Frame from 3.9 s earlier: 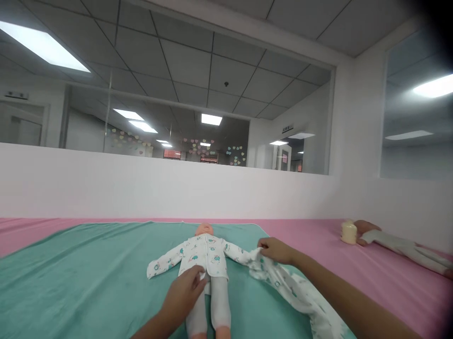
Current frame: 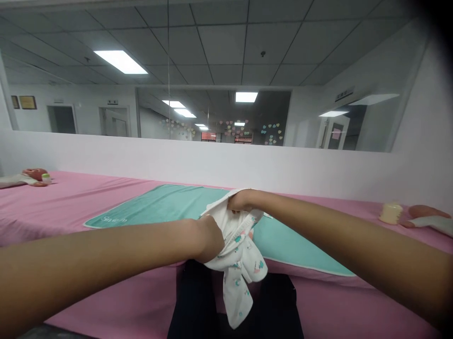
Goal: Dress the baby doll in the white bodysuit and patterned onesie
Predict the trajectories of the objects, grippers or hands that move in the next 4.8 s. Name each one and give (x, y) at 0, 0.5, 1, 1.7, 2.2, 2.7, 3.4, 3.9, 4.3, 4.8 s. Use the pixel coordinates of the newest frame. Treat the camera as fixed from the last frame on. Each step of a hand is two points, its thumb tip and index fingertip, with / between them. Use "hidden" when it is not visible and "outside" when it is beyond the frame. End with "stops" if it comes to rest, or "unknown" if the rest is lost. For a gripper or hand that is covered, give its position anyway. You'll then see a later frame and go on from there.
white patterned baby pants: (237, 250) (251, 223) (235, 215) (230, 201) (233, 200) (236, 201) (247, 209) (244, 209) (245, 209) (238, 216)
left hand: (200, 258)/(208, 262) (256, 316)/(234, 302) (218, 206)/(214, 204) (224, 190)/(225, 194) (235, 188)/(237, 187) (241, 192)/(242, 193) (251, 201)/(253, 202) (254, 207)/(253, 208) (249, 201)/(251, 194) (245, 206)/(245, 205)

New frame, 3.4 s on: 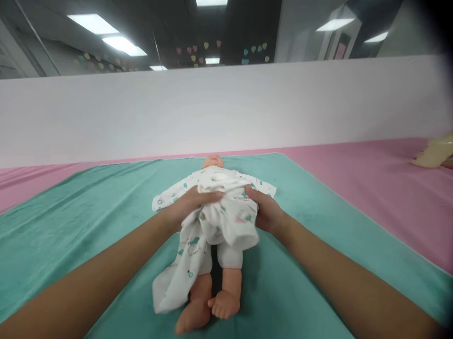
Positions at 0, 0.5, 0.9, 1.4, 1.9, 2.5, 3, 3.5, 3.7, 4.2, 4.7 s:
white patterned baby pants: (216, 221) (207, 228) (209, 224) (192, 248) (195, 228) (191, 261) outside outside outside (196, 336) (198, 287)
left hand: (223, 200)/(232, 195) (231, 222)/(231, 218) (219, 197)/(223, 176) (211, 209)/(210, 209) unknown
right hand: (241, 190)/(226, 194) (238, 193)/(237, 212) (237, 209)/(218, 205) (223, 225)/(220, 214) (237, 197)/(235, 199) (221, 215)/(221, 210) outside/(223, 323) (243, 320)/(246, 324) (238, 333)/(239, 322) (249, 309)/(247, 297) (246, 251)/(257, 246)

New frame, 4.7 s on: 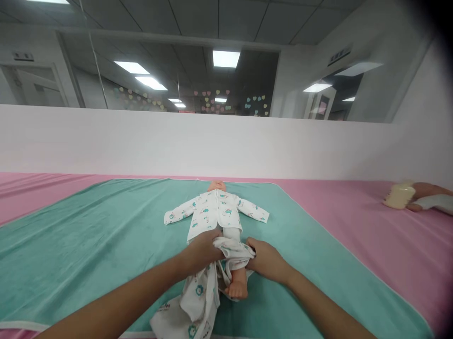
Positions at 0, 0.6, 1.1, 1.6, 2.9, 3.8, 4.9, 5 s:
white patterned baby pants: (209, 281) (205, 258) (204, 247) (204, 245) (215, 248) (214, 248) (211, 251) (212, 252)
left hand: (227, 252)/(224, 249) (203, 232)/(207, 232) (202, 227)/(205, 232) (203, 224)/(213, 232) (210, 257)/(217, 232) (204, 241)/(217, 229) unknown
right hand: (245, 259)/(254, 256) (247, 246)/(243, 240) (206, 236)/(203, 235) (207, 237)/(203, 235) (213, 240)/(206, 233) (215, 232)/(206, 226) (217, 253)/(210, 246) (218, 252)/(209, 244)

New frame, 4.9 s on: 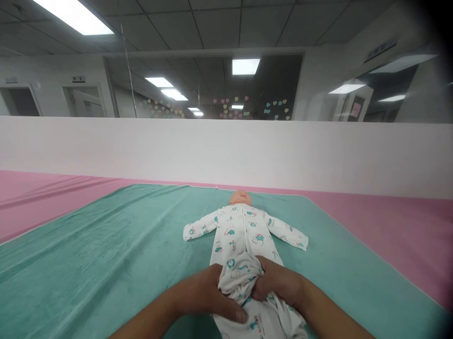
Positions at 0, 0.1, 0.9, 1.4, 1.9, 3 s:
right hand: (257, 304)/(246, 289) (257, 301)/(244, 285) (243, 293)/(228, 271) (248, 276)/(232, 256) (248, 285)/(228, 259) (244, 301)/(227, 268)

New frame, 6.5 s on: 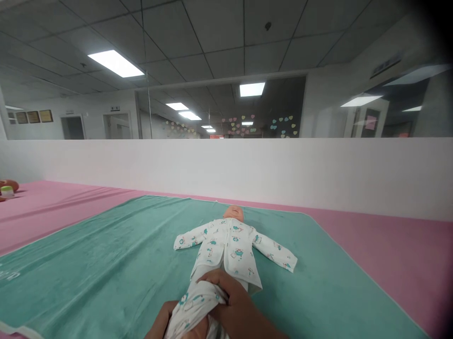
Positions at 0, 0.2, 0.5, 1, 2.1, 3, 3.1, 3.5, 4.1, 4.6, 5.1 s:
white patterned baby pants: hidden (194, 306) (198, 313) (198, 313) (198, 313) (212, 303) (211, 304) (212, 297) (224, 284) (223, 289) (216, 283)
baby doll with white cloth body: (226, 262) (226, 262) (226, 262) (226, 262) (226, 262) (226, 262) (226, 262) (226, 262) (226, 262) (226, 262) (224, 248)
white patterned baby shirt: (229, 248) (229, 248) (229, 248) (226, 239) (220, 231) stops

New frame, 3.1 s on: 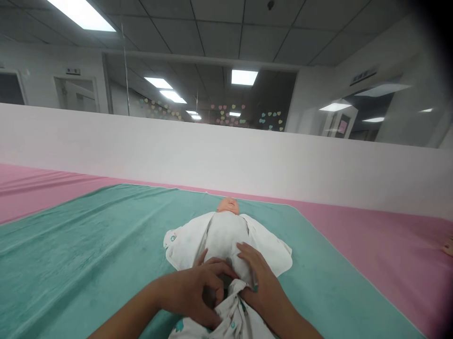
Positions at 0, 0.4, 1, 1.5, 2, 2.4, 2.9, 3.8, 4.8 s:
white patterned baby pants: (228, 318) (223, 305) (231, 286) (229, 291) (220, 284) (220, 291) (226, 296) (240, 286) (239, 281)
left hand: (218, 324)/(221, 322) (213, 264)/(213, 271) (214, 263)/(211, 232) (215, 245)/(220, 232) (207, 236)/(212, 228) (207, 236)/(204, 243) (200, 260)/(209, 256) (215, 267)/(223, 262) (215, 244)/(210, 244)
right hand: (248, 286)/(239, 256) (243, 273)/(237, 245) (246, 246)/(234, 237) (243, 253)/(236, 230) (251, 244)/(245, 233) (249, 243)/(250, 255) (252, 272)/(245, 266) unknown

